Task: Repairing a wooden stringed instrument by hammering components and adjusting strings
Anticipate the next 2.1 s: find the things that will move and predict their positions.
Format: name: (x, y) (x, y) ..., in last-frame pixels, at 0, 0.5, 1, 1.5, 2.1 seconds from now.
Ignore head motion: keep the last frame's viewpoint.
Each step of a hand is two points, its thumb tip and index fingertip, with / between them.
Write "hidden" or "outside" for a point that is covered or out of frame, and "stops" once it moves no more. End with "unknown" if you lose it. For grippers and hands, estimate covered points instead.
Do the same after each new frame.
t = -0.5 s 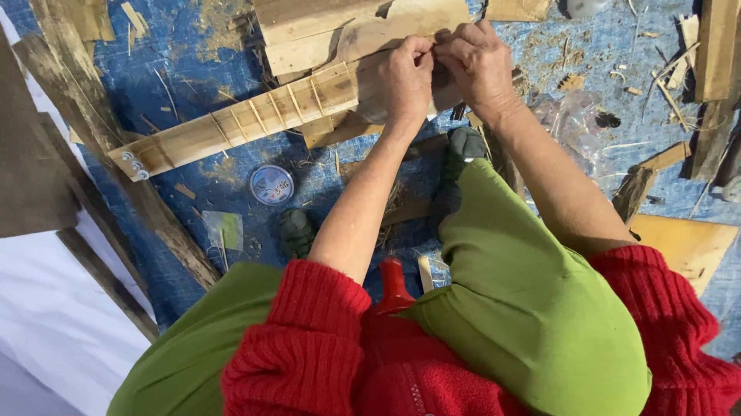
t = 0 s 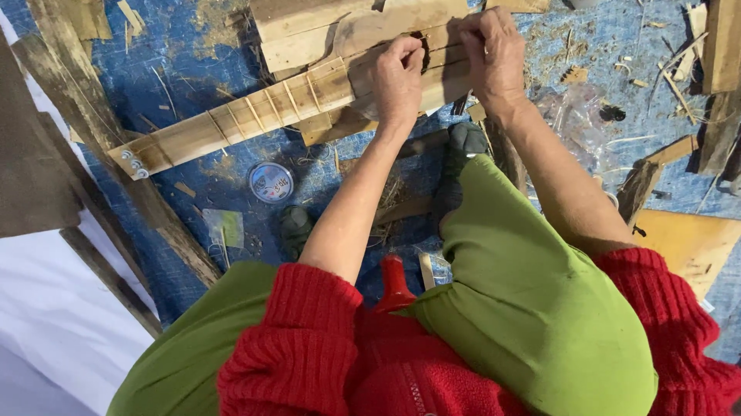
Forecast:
left hand: (421, 51)/(422, 44) (425, 50)/(427, 44) (424, 51)/(425, 44) (423, 48)/(427, 45) (434, 45)/(440, 32)
right hand: (470, 32)/(467, 29) (448, 11)/(468, 1) (454, 13)/(459, 8) (437, 26)/(445, 27) (442, 38)/(458, 38)

